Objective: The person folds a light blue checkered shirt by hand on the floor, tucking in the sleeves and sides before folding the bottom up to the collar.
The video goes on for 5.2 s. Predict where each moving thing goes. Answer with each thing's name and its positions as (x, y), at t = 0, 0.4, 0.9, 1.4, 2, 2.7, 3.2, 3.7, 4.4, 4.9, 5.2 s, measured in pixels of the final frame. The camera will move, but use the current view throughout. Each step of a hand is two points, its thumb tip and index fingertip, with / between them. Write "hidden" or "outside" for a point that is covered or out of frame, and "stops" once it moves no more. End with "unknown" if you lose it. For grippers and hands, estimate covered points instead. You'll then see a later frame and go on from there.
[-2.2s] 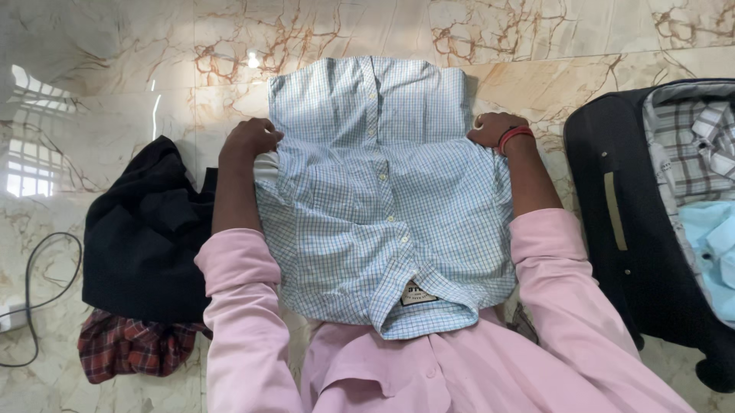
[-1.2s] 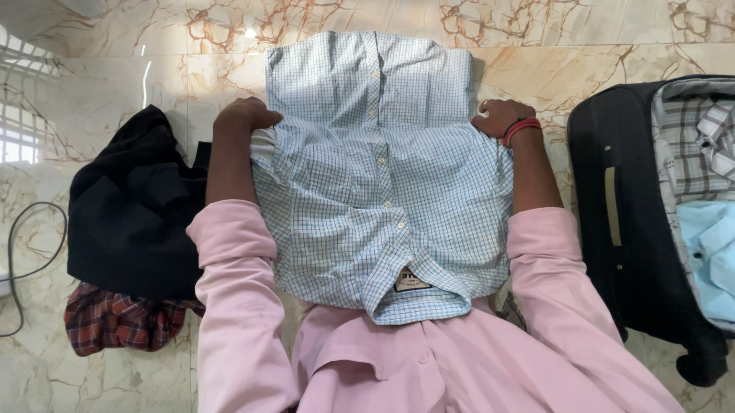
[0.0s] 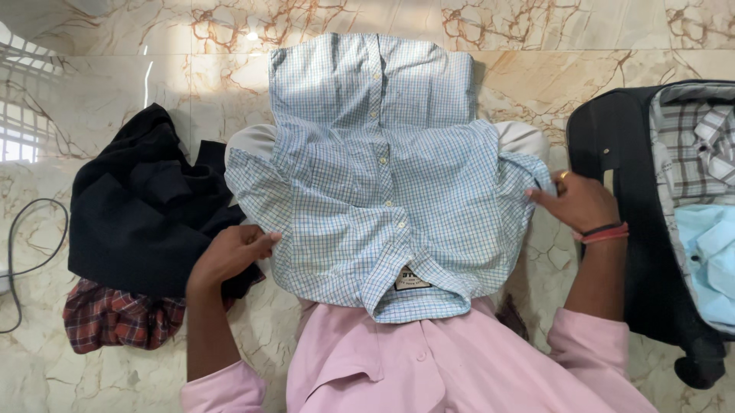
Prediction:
light blue checkered shirt: (385, 174) (386, 173) (388, 175) (387, 164) (368, 13) (342, 62) (346, 71) (350, 62) (197, 160) (300, 46) (391, 55)
left hand: (279, 233)/(266, 248) (276, 224)/(264, 248) (274, 200)/(255, 235) (244, 184)/(240, 213) unknown
right hand: (529, 197)/(552, 193) (512, 214)/(545, 209) (519, 210)/(527, 215) (567, 182)/(555, 171) outside (453, 117)/(459, 89) (441, 136)/(424, 116) (424, 117)/(421, 116) (336, 168)/(326, 159) (488, 65)/(497, 50) (498, 106)/(512, 85)

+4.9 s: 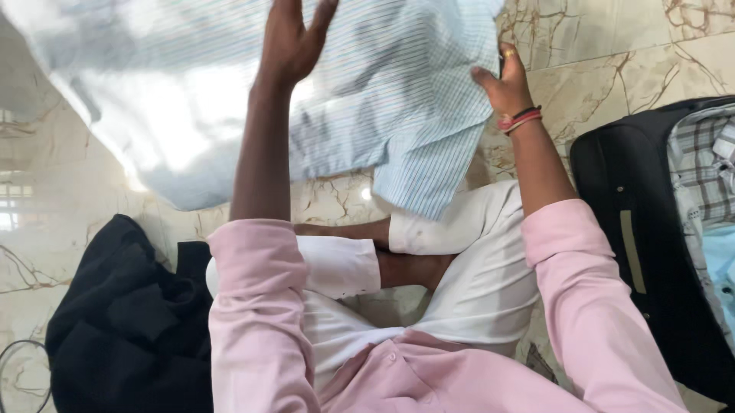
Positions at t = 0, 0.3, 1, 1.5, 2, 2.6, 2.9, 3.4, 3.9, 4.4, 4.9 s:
light blue checkered shirt: (235, 86) (352, 64) (346, 80) (342, 90) (342, 89) (346, 107) (349, 112) (351, 112) (353, 109) (345, 96) (349, 101)
left hand: (338, 41)/outside (312, 137)/(283, 107) (269, 166)/(251, 131) (227, 202)/(221, 175) (214, 174)/(214, 176) (235, 213)/(235, 205) (246, 215)/(245, 207) (241, 216)/(246, 203) (230, 211)/(236, 196) (198, 132)/(199, 128) (210, 141)/(202, 129)
right hand: (475, 68)/(484, 46) (489, 100)/(503, 72) (485, 100)/(486, 85) (451, 190)/(448, 168) (483, 114)/(483, 111) (475, 145)/(470, 145) (473, 149)/(466, 149) (475, 149)/(470, 148) (480, 148)/(475, 149) (483, 82)/(475, 81) (475, 76)/(471, 74)

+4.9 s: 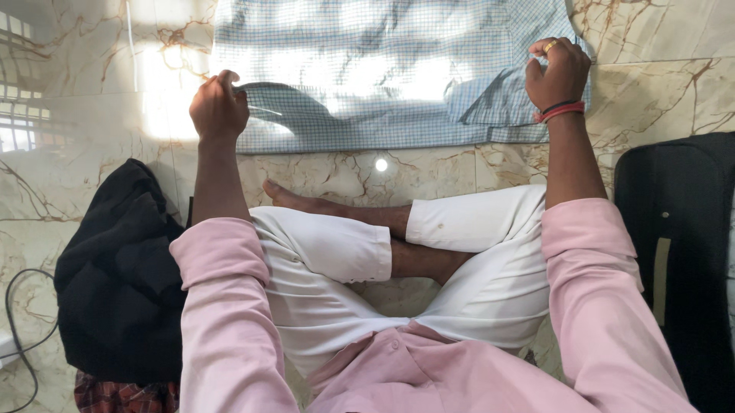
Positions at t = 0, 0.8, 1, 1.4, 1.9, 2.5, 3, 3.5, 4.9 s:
light blue checkered shirt: (393, 71) (392, 53) (391, 55) stops
left hand: (242, 94)/(235, 80) (291, 136)/(271, 93) (286, 137)/(270, 120) (288, 143)/(270, 137) (283, 140)/(256, 103) (280, 138)/(259, 114) (280, 135)/(261, 109) (282, 139)/(265, 115) (287, 139)/(267, 113)
right hand: (535, 62)/(531, 58) (472, 116)/(482, 78) (476, 109)/(487, 76) (482, 105)/(488, 82) (488, 103)/(492, 87) (494, 99)/(492, 95) (496, 90)/(498, 74) (495, 96)/(497, 87) (465, 83)/(465, 71)

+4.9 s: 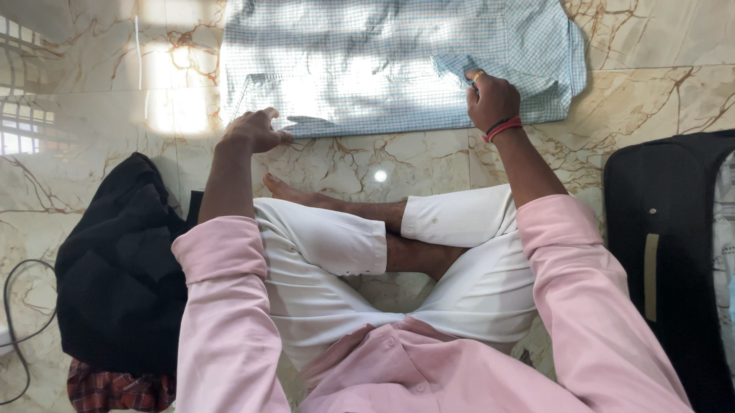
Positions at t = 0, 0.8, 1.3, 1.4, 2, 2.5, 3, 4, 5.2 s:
light blue checkered shirt: (396, 63) (396, 61) (397, 60) (397, 61) (395, 57) (396, 56) (389, 48) (392, 62) (381, 90)
left hand: (293, 139)/(274, 113) (293, 138)/(275, 111) (296, 138)/(277, 112) (295, 138)/(278, 112) (295, 140)/(278, 114) (295, 138)/(279, 115) (291, 142)/(276, 117) (290, 149)/(273, 140) (243, 31)/(239, 23)
right hand: (469, 89)/(468, 77) (446, 127)/(458, 84) (443, 124)/(455, 80) (443, 124)/(455, 80) (444, 128)/(454, 85) (437, 121)/(450, 76) (400, 105)/(425, 64) (399, 122)/(421, 80) outside

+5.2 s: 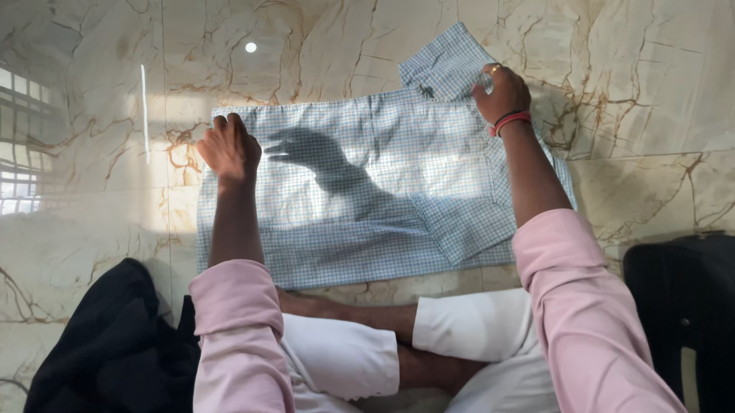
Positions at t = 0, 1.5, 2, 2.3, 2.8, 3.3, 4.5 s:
light blue checkered shirt: (379, 184) (397, 204) (385, 194) (384, 194) (378, 180) (375, 192) (375, 198)
left hand: (240, 136)/(236, 129) (221, 196)/(221, 198) (269, 258)/(253, 231) (275, 255)/(259, 230) (451, 252)/(452, 220) (501, 265)/(485, 228) (500, 245)/(499, 240)
right hand: (475, 85)/(485, 68) (550, 132)/(562, 132) (527, 208)/(529, 182) (519, 209)/(523, 187) (521, 193)/(521, 185) (515, 192)/(513, 188) (513, 188)/(509, 185)

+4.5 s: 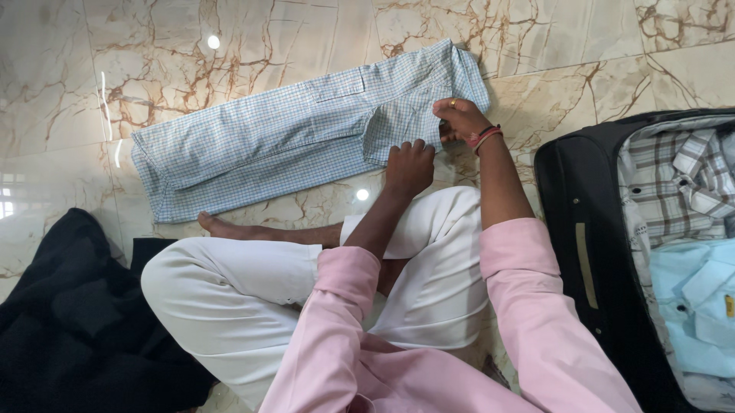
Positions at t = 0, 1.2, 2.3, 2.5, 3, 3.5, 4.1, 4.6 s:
light blue checkered shirt: (310, 132) (303, 139) (323, 75) (335, 74) (321, 74) (324, 74) (311, 79) (314, 80)
left hand: (426, 162)/(425, 157) (389, 159)/(376, 120) (327, 123)/(296, 120) (328, 139)/(311, 125) (332, 137)/(314, 116) (337, 155)/(315, 124) (342, 156)/(313, 125) (341, 167)/(318, 135)
right hand: (437, 110)/(435, 110) (414, 116)/(423, 88) (340, 72)/(353, 22) (329, 89)/(348, 50) (317, 80)/(322, 36) (323, 90)/(331, 52) (306, 88)/(306, 53) (313, 94)/(314, 56)

